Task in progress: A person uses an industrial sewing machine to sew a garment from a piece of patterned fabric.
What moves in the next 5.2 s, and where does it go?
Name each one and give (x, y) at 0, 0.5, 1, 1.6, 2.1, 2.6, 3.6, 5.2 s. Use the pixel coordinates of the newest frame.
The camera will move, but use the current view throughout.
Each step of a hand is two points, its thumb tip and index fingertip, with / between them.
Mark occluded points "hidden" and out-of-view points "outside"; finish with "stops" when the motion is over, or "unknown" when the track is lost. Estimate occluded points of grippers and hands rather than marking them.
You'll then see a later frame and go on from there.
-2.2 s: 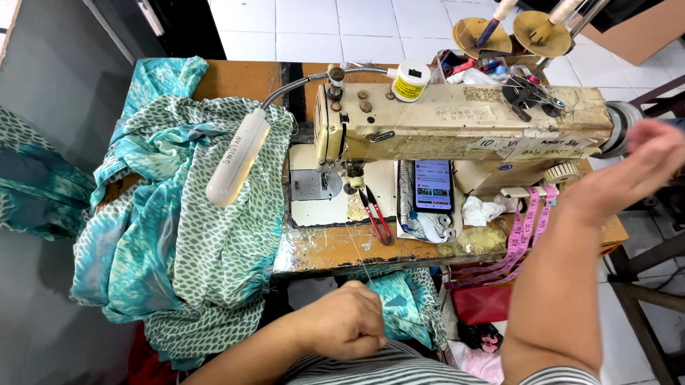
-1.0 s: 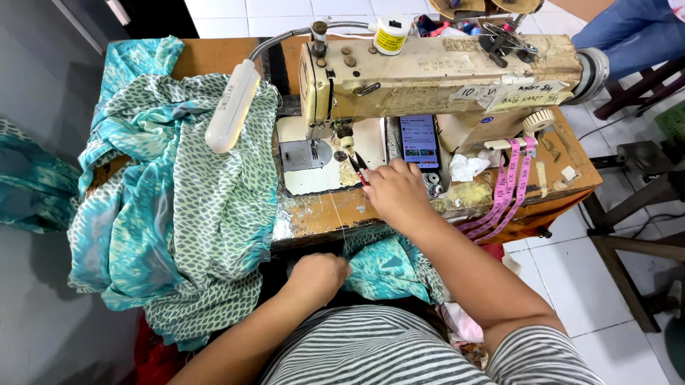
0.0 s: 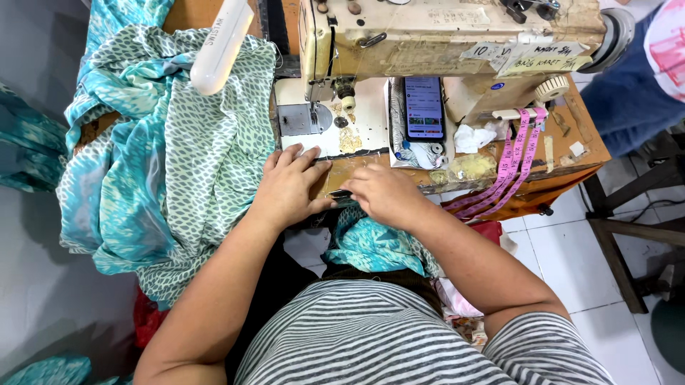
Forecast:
red thread snips: (345, 195) (349, 156) (352, 125) (358, 136) stops
teal patterned garment: (171, 160) (171, 160) (169, 161) (169, 152) (175, 137) (178, 155) (173, 154) (206, 177)
left hand: (335, 204)/(328, 164) (332, 205)/(330, 175) (260, 193)/(263, 180) (265, 143)/(267, 129) (279, 97)/(285, 78) (293, 169)/(295, 151) (293, 141)/(294, 115) (81, 234)/(99, 250)
right hand: (350, 195)/(346, 188) (338, 134)/(337, 113) (323, 139)/(317, 136) (261, 207)/(263, 186) (281, 183)/(285, 162) (310, 172)/(301, 158) (301, 217)/(301, 196) (278, 342)/(287, 296)

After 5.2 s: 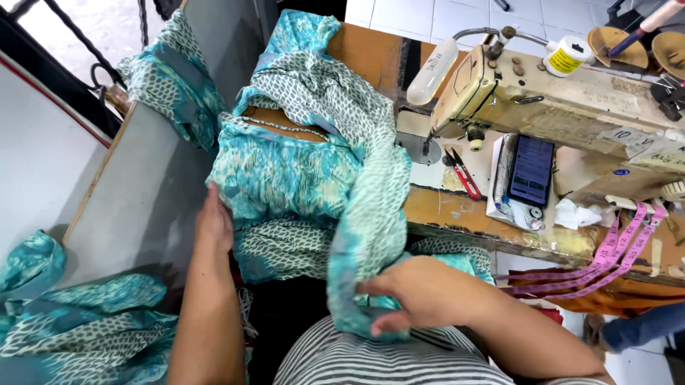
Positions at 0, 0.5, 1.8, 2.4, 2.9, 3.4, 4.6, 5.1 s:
teal patterned garment: (310, 171) (285, 223) outside outside (375, 279) (405, 120) (446, 128) (446, 128)
teal patterned fabric panel: (455, 262) (455, 262) (455, 262) (455, 262) (455, 262) (455, 262) (460, 270) (471, 277)
left hand: (213, 185)/(217, 203) (251, 280)/(268, 280) (301, 241)/(308, 208) (207, 255)/(207, 242) unknown
right hand: (374, 324)/(386, 287) (244, 282)/(231, 258) (400, 85)/(393, 107) (679, 43)/outside outside/(341, 374) (430, 292)/(427, 262) (476, 306)/(482, 297) (466, 319)/(470, 277)

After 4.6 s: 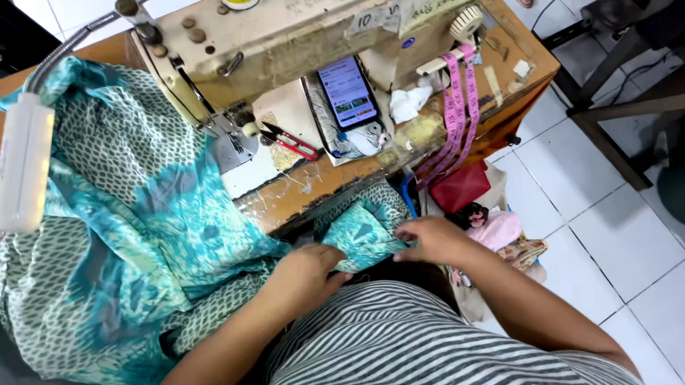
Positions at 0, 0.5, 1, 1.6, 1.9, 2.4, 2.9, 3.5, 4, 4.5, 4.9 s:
teal patterned fabric panel: (364, 230) (364, 226) (369, 231) (368, 252) (406, 270) (327, 245) (287, 239) (317, 177) (258, 186) (137, 256) (223, 298)
left hand: (345, 274)/(342, 250) (372, 269)/(369, 259) (264, 264)/(289, 231) (312, 273)/(317, 243) (342, 257)/(342, 229) (292, 233)/(314, 193) (158, 289)/(177, 250) (157, 254)/(167, 224) (67, 317)/(65, 341) outside outside/(12, 193)
right hand: (395, 252)/(398, 235) (385, 285)/(369, 240) (498, 249)/(465, 237) (478, 274)/(450, 267) (467, 332)/(441, 315) (465, 381)/(413, 324) (338, 202)/(306, 194) outside outside (284, 168)/(281, 149) (283, 195)/(281, 182)

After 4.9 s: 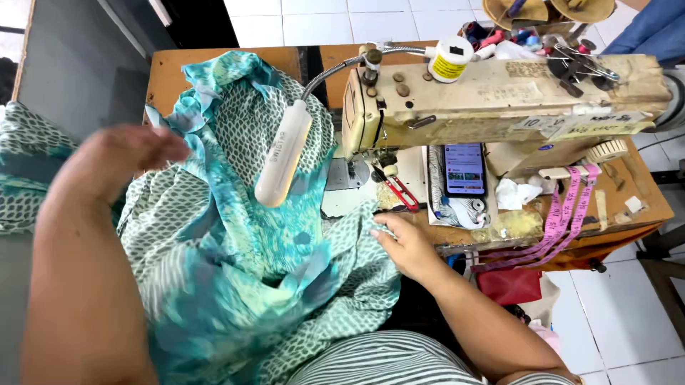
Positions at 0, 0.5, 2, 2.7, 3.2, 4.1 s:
teal patterned garment: (236, 160) (236, 160) (206, 180) (210, 177) (213, 180) (211, 174)
teal patterned fabric panel: (268, 299) (246, 292) (310, 256) (303, 261) (304, 254) (313, 246)
left hand: (168, 128)/(187, 152) (213, 258)/(208, 253) (332, 192)/(337, 181) (343, 198)/(342, 188) (341, 179)/(335, 173) (345, 182)/(345, 167)
right hand: (375, 232)/(375, 220) (322, 346)/(323, 334) (355, 181)/(358, 178) (344, 284)/(339, 253) (351, 273)/(346, 267) (355, 212)/(352, 197)

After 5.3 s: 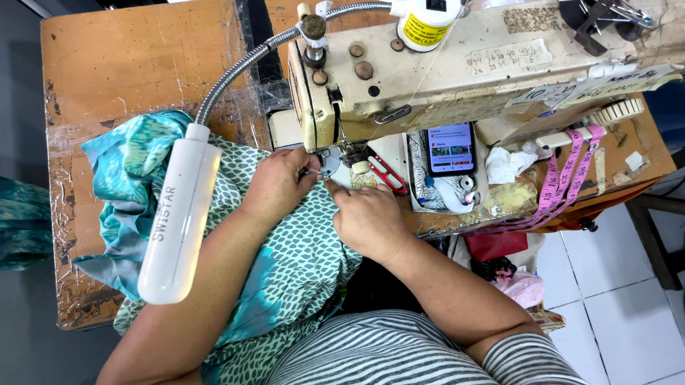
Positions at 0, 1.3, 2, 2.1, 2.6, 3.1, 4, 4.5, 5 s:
teal patterned fabric panel: (284, 267) (292, 260) (300, 265) (301, 266) (299, 265) (300, 256) (295, 257) (282, 257) (278, 259)
left hand: (317, 176)/(312, 167) (315, 171)/(307, 164) (329, 195)/(321, 171) (329, 196)/(321, 171) (327, 197)/(325, 174) (326, 191)/(325, 166) (327, 193)/(326, 166) (316, 184)/(326, 163) (254, 264)/(226, 228)
right hand: (339, 207)/(334, 190) (336, 188)/(330, 178) (332, 184)/(331, 172) (337, 179)/(333, 166) (336, 168)/(327, 166) (365, 157)/(367, 146) (542, 165)/(538, 137) (540, 169)/(547, 133) (362, 271)/(363, 270)

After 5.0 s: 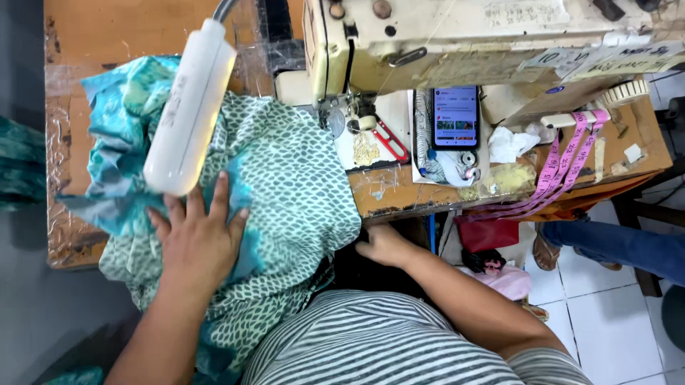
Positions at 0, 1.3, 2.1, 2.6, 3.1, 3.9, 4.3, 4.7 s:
teal patterned garment: (128, 134) (313, 265) (327, 280) (149, 203) (120, 179) (136, 185) (111, 170) (119, 175)
teal patterned fabric panel: (273, 214) (218, 255) (217, 284) (222, 276) (212, 285) stops
left hand: (248, 215)/(222, 178) (257, 310)/(234, 305) (277, 323)/(270, 323) (320, 338)/(307, 311) (285, 335)/(291, 329) (272, 321)/(280, 321) (305, 340)/(304, 330) (303, 336)/(304, 324)
right hand: (355, 240)/(356, 240) (362, 288)/(358, 277) (358, 286)/(359, 261) (327, 304)/(312, 292) (330, 302)/(318, 294) (345, 299)/(335, 268) (322, 303)/(315, 295) (331, 300)/(324, 287)

